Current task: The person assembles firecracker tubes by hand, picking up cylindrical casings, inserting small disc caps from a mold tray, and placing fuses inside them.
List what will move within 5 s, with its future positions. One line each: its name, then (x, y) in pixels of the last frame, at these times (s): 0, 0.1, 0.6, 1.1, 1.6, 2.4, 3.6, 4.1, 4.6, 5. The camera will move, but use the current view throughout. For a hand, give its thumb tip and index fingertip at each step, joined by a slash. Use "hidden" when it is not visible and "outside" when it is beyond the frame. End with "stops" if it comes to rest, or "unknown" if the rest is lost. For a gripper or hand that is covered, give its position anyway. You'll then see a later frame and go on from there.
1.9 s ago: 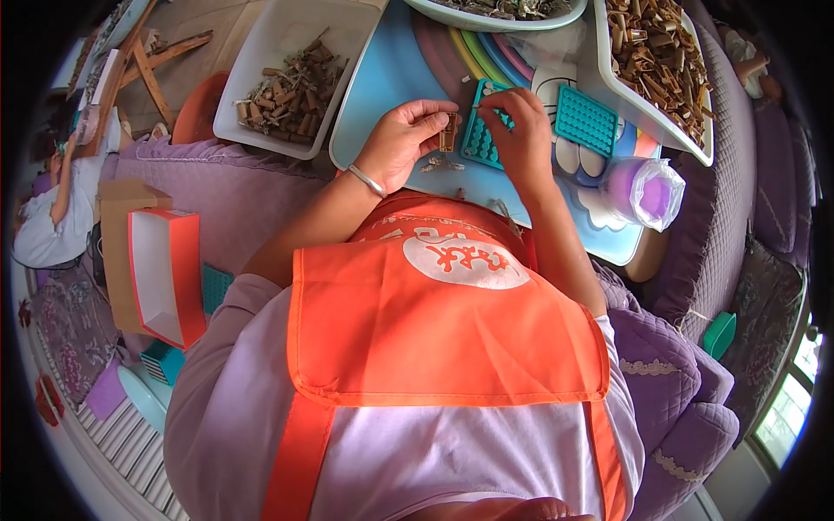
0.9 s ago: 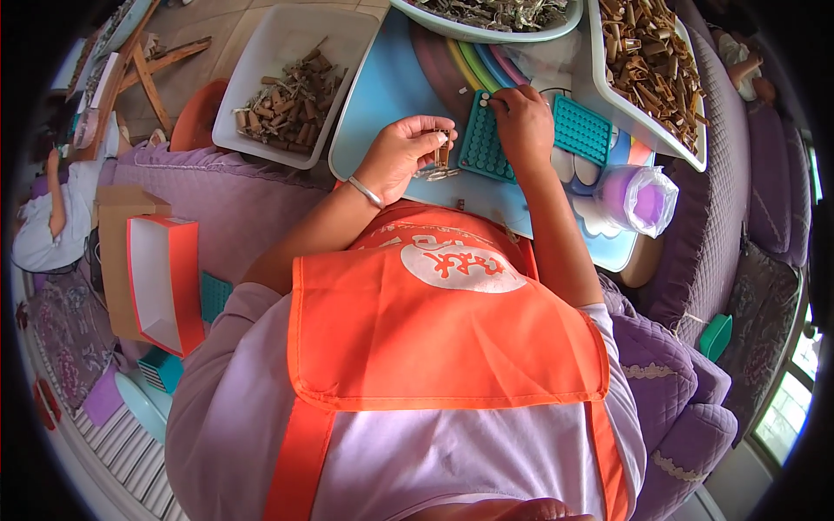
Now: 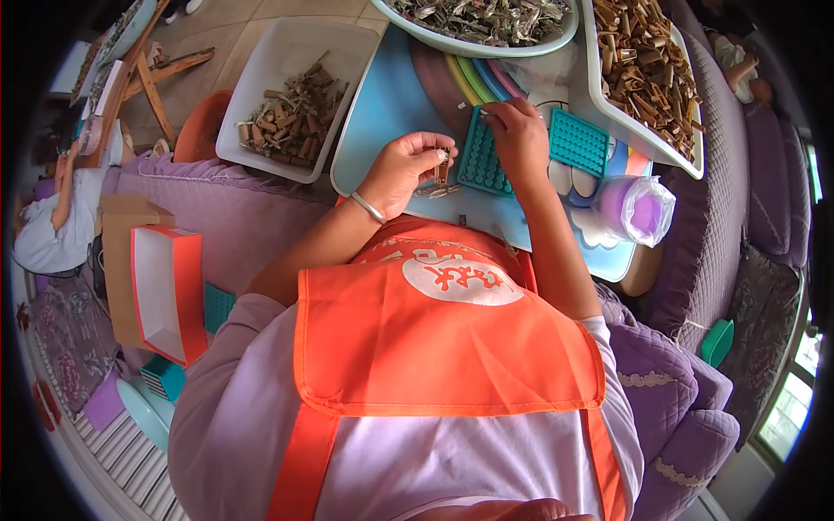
brown cylindrical casing: (442, 168) (442, 167) (441, 171) (437, 175) (413, 159) (432, 155) (435, 162) (429, 167) (412, 148) (431, 157)
brown casing cover half: hidden hidden hidden hidden hidden (441, 143) (439, 161) (431, 168) (412, 148) (431, 157)
left hand: (441, 154)/(450, 144) (440, 152)/(448, 142) (439, 155)/(447, 146) (436, 160)/(444, 150) (411, 145)/(423, 137) (424, 139)/(429, 130) (436, 167)/(439, 141) (422, 163)/(427, 149) (398, 135)/(411, 120) (418, 141)/(433, 128)
right hand: (489, 121)/(487, 114) (487, 118)/(487, 113) (454, 161)/(455, 155) (446, 164)/(460, 147) (630, 61)/(623, 44) (446, 155)/(458, 155) (436, 175)/(447, 162) (437, 191)/(443, 168) (628, 207)/(628, 200) (647, 214)/(649, 208)

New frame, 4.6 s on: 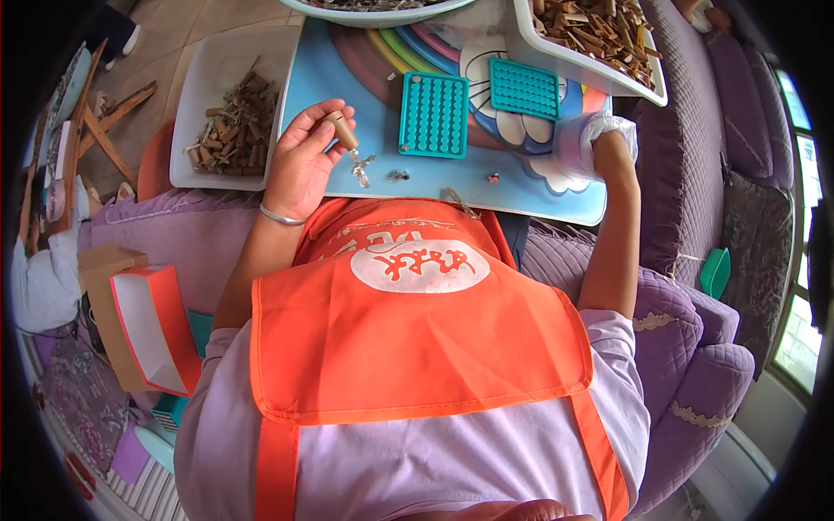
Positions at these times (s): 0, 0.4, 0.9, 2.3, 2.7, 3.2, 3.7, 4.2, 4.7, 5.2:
brown cylindrical casing: (344, 132) (362, 135) (405, 164) (403, 173) (407, 168) (408, 169) (403, 170) (403, 166) (387, 148) (337, 113)
brown casing cover half: (344, 132) (362, 135) (405, 164) (403, 173) (407, 168) (408, 169) (403, 170) (403, 166) (387, 148) (337, 113)
left hand: (327, 122)/(338, 104) (345, 123)/(358, 106) (401, 152)/(421, 130) (402, 154)/(403, 147) (407, 153)/(404, 146) (408, 155)/(406, 145) (408, 154)/(406, 147) (406, 146)/(404, 140) (391, 141)/(389, 128) (318, 107)/(323, 82)
right hand: (594, 147)/(593, 140) (612, 150)/(614, 143) (447, 139)/(449, 134) (426, 159)/(427, 155) (434, 155)/(433, 151) (428, 158)/(433, 153) (425, 155)/(426, 152) (424, 150)/(425, 146) (412, 139)/(410, 134) (394, 159)/(380, 150)

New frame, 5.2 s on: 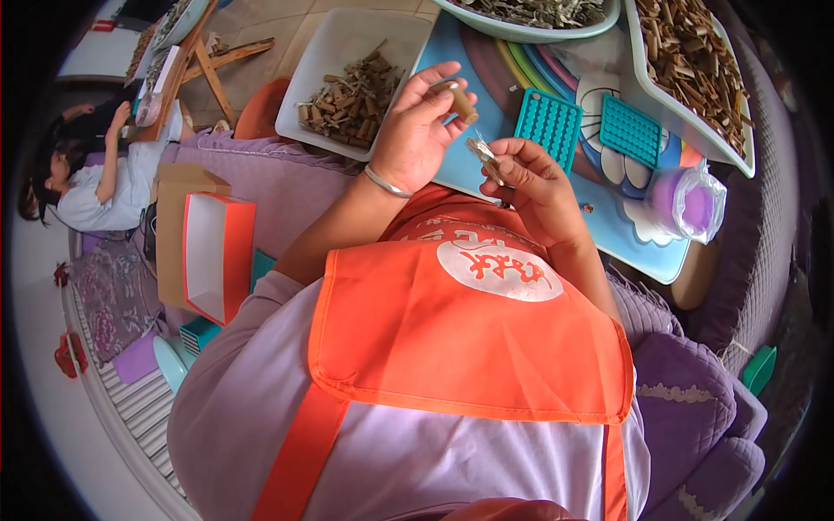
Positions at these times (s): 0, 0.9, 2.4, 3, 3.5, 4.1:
brown cylindrical casing: (461, 104) (453, 135) (465, 152) hidden hidden hidden
brown casing cover half: (461, 104) (453, 135) (465, 152) hidden hidden hidden
silver fuse insert: (486, 159) (494, 150) (504, 147) (498, 161) (506, 145) (508, 134)
left hand: (446, 93)/(454, 73) (477, 140)/(478, 129) (493, 165)/(490, 144) (493, 155)/(495, 149) (489, 137)/(486, 130) (488, 135)/(488, 132)
right hand: (505, 160)/(493, 150) (507, 164)/(514, 149) (527, 155)/(533, 152) (521, 157)/(531, 151) (527, 133)/(537, 127) (524, 144)/(538, 138)

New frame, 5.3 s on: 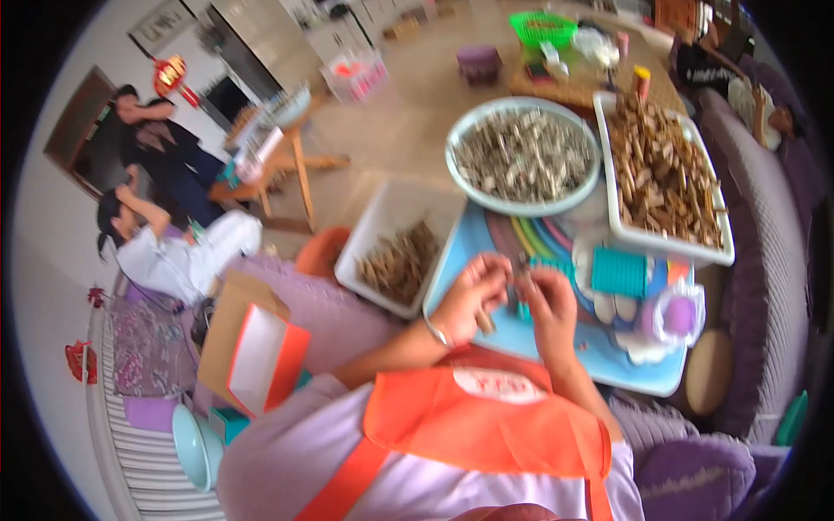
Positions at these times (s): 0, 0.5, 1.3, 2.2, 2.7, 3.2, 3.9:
brown cylindrical casing: (483, 319) (418, 279) hidden hidden hidden hidden hidden
brown casing cover half: (483, 319) (418, 279) hidden hidden hidden hidden hidden
silver fuse insert: (521, 271) (542, 260) (574, 300) (582, 296) (569, 313) (592, 308) (603, 323)
left hand: (500, 272)/(503, 265) (432, 238)/(437, 225) (561, 326)/(565, 304) (540, 351)/(546, 342) (566, 315)/(566, 306) (618, 211)/(621, 210) (666, 210)/(672, 207)
right hand: (527, 285)/(527, 277) (550, 266)/(550, 264) (574, 309)/(571, 312) (586, 302)/(569, 305) (568, 316)/(575, 315) (601, 306)/(604, 306) (613, 321)/(616, 320)

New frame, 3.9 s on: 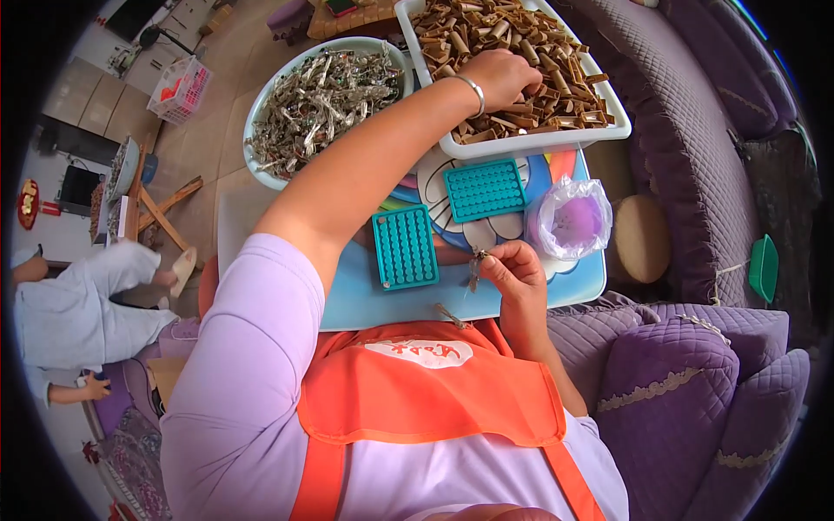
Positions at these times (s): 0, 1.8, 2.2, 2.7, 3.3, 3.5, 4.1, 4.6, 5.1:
silver fuse insert: (476, 267) (380, 271) (380, 281) (372, 280) (364, 279) (352, 285) (369, 288) (374, 296) (368, 266)
brown casing half: hidden (375, 270) (376, 282) (371, 281) (369, 283) (361, 291) (371, 293) (376, 301) (370, 270)
left hand: (520, 96)/(528, 90) (387, 283)/(393, 252) (387, 295)/(390, 267) (382, 290)/(387, 263) (362, 283)/(367, 264) (348, 285)/(353, 269) (362, 284)/(369, 273) (372, 288)/(377, 277) (360, 259)/(367, 249)
right hand: (488, 260)/(492, 257) (392, 279)/(394, 272) (400, 290)/(399, 285) (397, 295)/(388, 284) (394, 307)/(374, 293) (390, 305)/(376, 291) (399, 277)/(397, 272) (383, 291)/(380, 287) (393, 215)/(393, 208)

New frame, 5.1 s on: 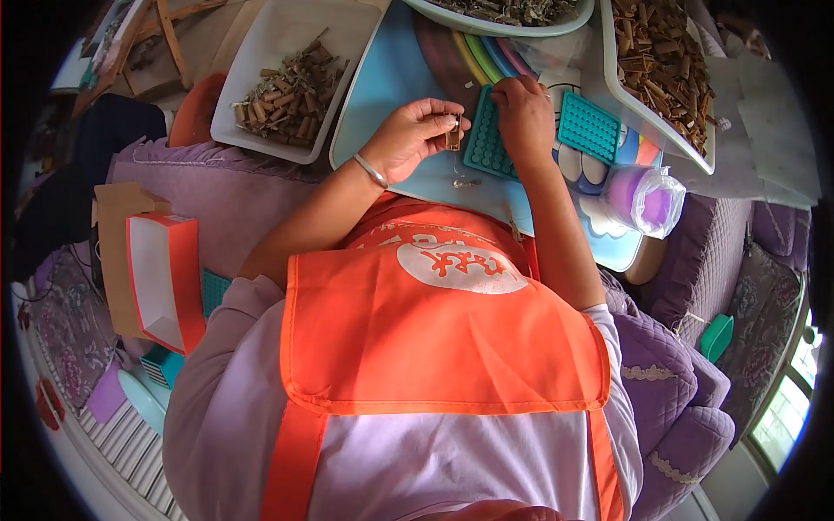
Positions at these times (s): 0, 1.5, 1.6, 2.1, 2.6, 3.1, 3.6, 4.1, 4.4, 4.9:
silver fuse insert: (452, 130) (434, 150) (436, 150) (435, 151) (436, 150) (442, 151) (459, 156) (468, 152) (466, 161) hidden
brown casing half: (452, 135) (434, 154) (435, 154) (435, 155) (435, 154) (442, 155) (459, 160) (468, 156) (465, 168) (458, 181)
teal mold tray: (489, 135) (588, 125) (594, 130) (593, 128) (591, 126) (590, 129) stops
left hand: (450, 119)/(459, 112) (432, 139)/(442, 132) (432, 139)/(442, 132) (433, 140)/(445, 134) (431, 140)/(443, 135) (440, 136)/(450, 130) (458, 143)/(470, 138) (467, 137)/(479, 133) (469, 150)/(479, 144) (465, 164)/(469, 155)
right hand: (496, 95)/(499, 89) (553, 146)/(556, 149) (565, 133)/(571, 137) (563, 119)/(580, 104) (556, 108)/(578, 110) (558, 119)/(576, 102) (539, 114)/(537, 103) (536, 113)/(538, 108) (484, 156)/(490, 148) (478, 171)/(481, 162)

